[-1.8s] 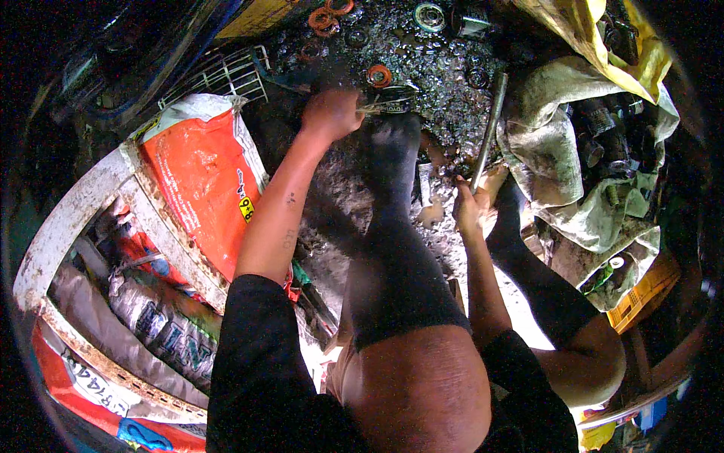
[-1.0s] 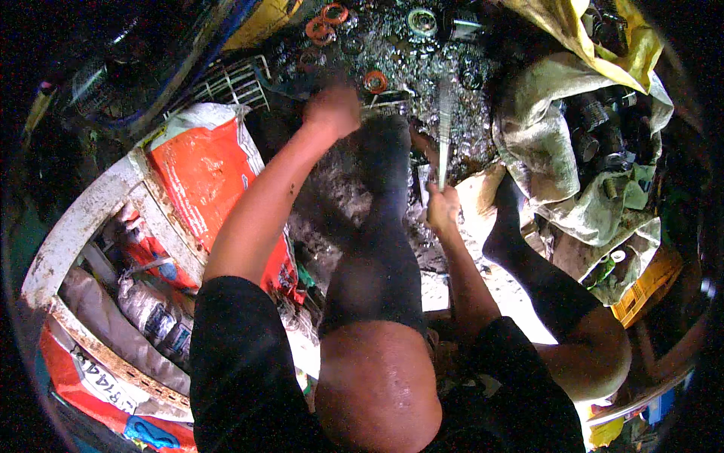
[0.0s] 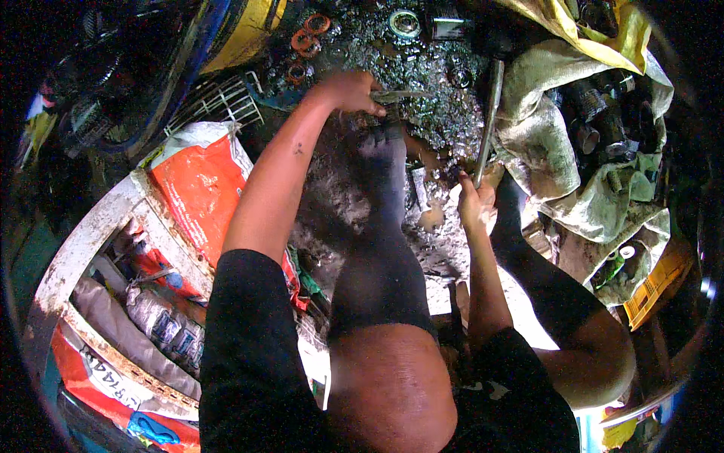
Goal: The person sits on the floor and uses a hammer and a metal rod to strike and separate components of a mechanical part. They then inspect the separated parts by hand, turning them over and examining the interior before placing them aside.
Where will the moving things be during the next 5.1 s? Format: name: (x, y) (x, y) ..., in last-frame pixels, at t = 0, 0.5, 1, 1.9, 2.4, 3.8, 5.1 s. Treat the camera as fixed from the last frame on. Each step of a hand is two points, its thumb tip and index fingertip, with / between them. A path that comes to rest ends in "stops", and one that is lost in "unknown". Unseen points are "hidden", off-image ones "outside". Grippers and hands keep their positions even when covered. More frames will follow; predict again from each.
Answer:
long metal striking bar: (490, 122) (482, 133) (440, 132) (427, 131) (420, 131) (485, 120) (438, 149)
thin metal chisel rod: (396, 95) (364, 122) (372, 115) (375, 112) (375, 112) (370, 96) (375, 112)
left hand: (382, 116)/(370, 99) (348, 133)/(341, 120) (350, 121)/(345, 114) (349, 125)/(341, 119) (349, 122)/(343, 117) (370, 112)/(364, 92) (354, 131)/(346, 129)
right hand: (462, 170)/(464, 189) (454, 180)/(455, 195) (428, 186)/(429, 198) (435, 179)/(432, 192) (429, 180)/(433, 188) (460, 166)/(461, 188) (424, 171)/(431, 177)

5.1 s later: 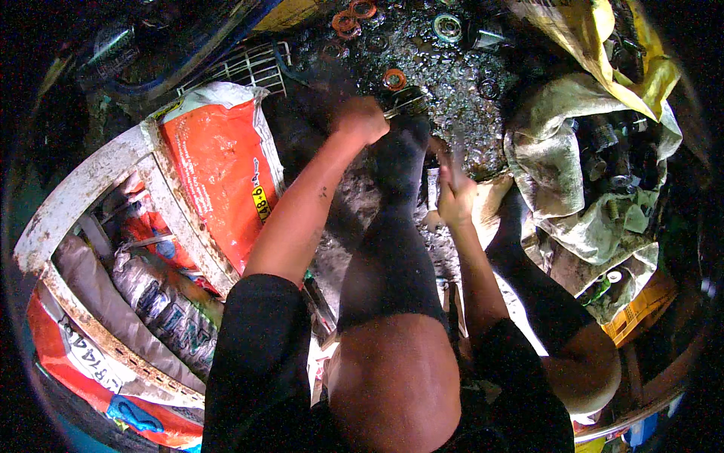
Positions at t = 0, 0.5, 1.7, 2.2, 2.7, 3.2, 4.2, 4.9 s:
long metal striking bar: (457, 153) (439, 121) (509, 121) (513, 119) (510, 119) (507, 121) (466, 117) (557, 143)
thin metal chisel rod: (400, 106) (399, 109) (409, 134) (410, 82) (403, 85) (383, 119) (398, 109) (386, 115)
left hand: (377, 121)/(369, 118) (373, 124)/(367, 120) (401, 142)/(383, 138) (410, 102)/(396, 83) (394, 110)/(391, 94) (368, 128)/(362, 115) (371, 126)/(364, 124) (363, 127)/(356, 122)
right hand: (441, 171)/(445, 179) (446, 165)/(449, 173) (472, 164)/(469, 180) (477, 163)/(474, 181) (475, 162)/(475, 183) (469, 165)/(467, 181) (452, 166)/(456, 176) (480, 147)/(476, 165)

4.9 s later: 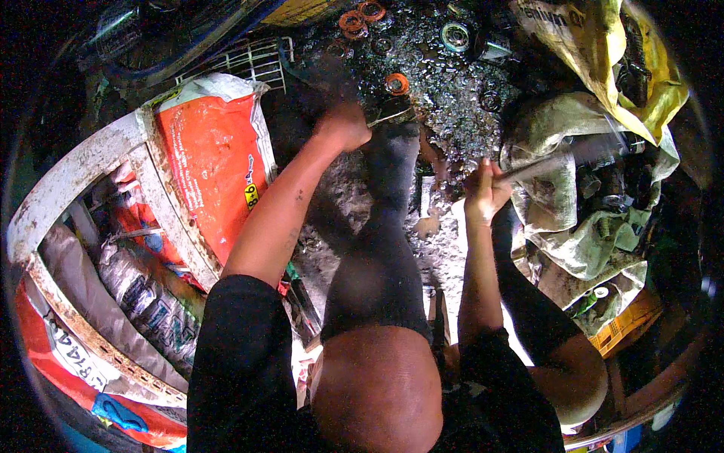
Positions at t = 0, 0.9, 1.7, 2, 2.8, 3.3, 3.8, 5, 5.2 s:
long metal striking bar: (557, 161) (489, 134) (470, 127) (562, 262) (495, 117) (493, 119) (489, 125) (432, 115) (519, 112)
thin metal chisel rod: (387, 118) (397, 117) (394, 112) (391, 112) (397, 128) (403, 85) (377, 88) (389, 112) (386, 111)
left hand: (362, 129)/(355, 123) (377, 129)/(361, 123) (375, 122)/(366, 121) (372, 126)/(360, 122) (411, 144)/(394, 150) (403, 110)/(381, 105) (372, 104)/(360, 96) (382, 128)/(370, 125) (381, 130)/(372, 128)
right hand: (480, 158)/(474, 176) (453, 167)/(448, 180) (453, 171)/(453, 182) (470, 165)/(462, 177) (461, 165)/(462, 181) (466, 171)/(466, 190) (460, 173)/(458, 190) (435, 171)/(440, 179) (452, 139)/(452, 156)

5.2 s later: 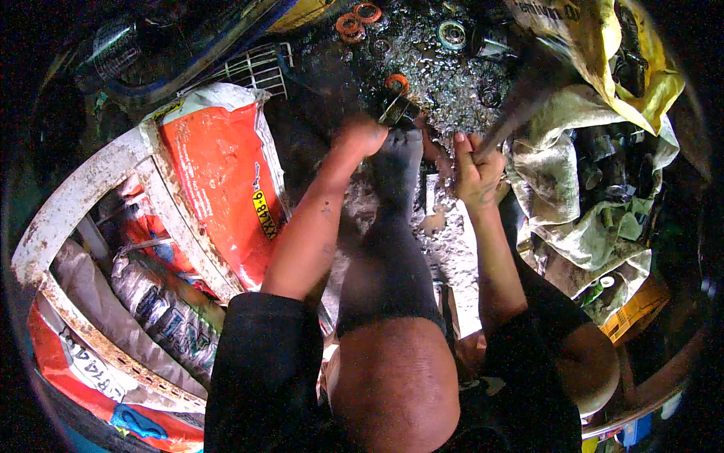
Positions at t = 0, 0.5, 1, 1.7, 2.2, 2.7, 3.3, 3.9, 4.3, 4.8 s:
long metal striking bar: (518, 108) (469, 114) (445, 113) (539, 162) (520, 118) (502, 84) (442, 103) (461, 127) (471, 142) (436, 108)
thin metal chisel rod: (388, 111) (386, 117) (394, 123) (389, 123) (393, 121) (368, 121) (391, 120) (393, 117) stops
left hand: (384, 130)/(374, 128) (379, 143)/(367, 140) (391, 143)/(376, 148) (387, 147)/(376, 146) (386, 143)/(375, 146) (363, 150)/(352, 157) (381, 139)/(368, 139) (381, 136)/(371, 135) (381, 133)/(370, 129) (381, 132)/(374, 127)
right hand: (454, 137)/(455, 153) (452, 159)/(453, 170) (446, 158)/(451, 171) (459, 151)/(462, 168) (460, 153)/(465, 166) (480, 140)/(484, 155) (449, 157)/(456, 167) (460, 146)/(467, 151) (459, 153)/(469, 159) (462, 152)/(470, 154)

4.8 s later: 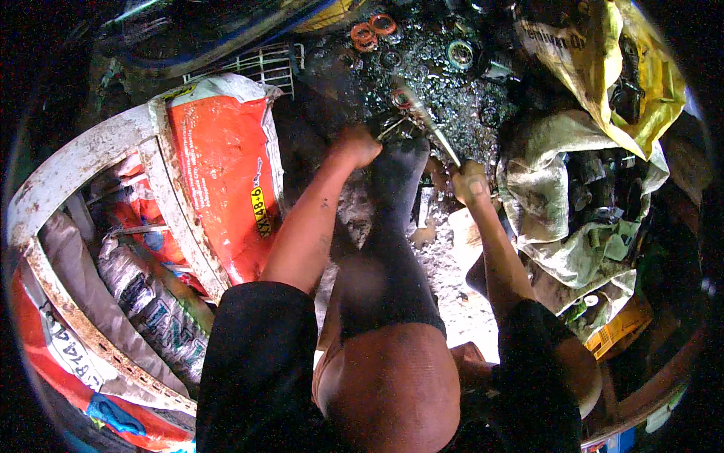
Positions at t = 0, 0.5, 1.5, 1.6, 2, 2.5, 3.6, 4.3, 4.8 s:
long metal striking bar: (430, 125) (448, 118) (469, 108) (469, 106) hidden hidden hidden hidden hidden
thin metal chisel rod: (391, 128) (386, 129) (380, 112) (382, 102) hidden hidden (510, 387) hidden hidden
black oil filter with metal end plate: (397, 126) (397, 126) (397, 126) (397, 126) (502, 140) outside (489, 401) (534, 435) (560, 354)
left hand: (375, 145)/(368, 140) (368, 149)/(361, 147) (380, 120)/(372, 110) (382, 111)/(372, 101) (483, 110)/(433, 100) outside (476, 399)/(470, 380) (569, 429)/(587, 396) (555, 334)/(553, 311)
right hand: (453, 168)/(460, 171) (458, 173)/(472, 178) (492, 153)/(504, 142) (495, 154)/(508, 141) (502, 210)/(571, 133) outside (475, 413)/(517, 411) (519, 437)/outside (555, 390)/(582, 355)

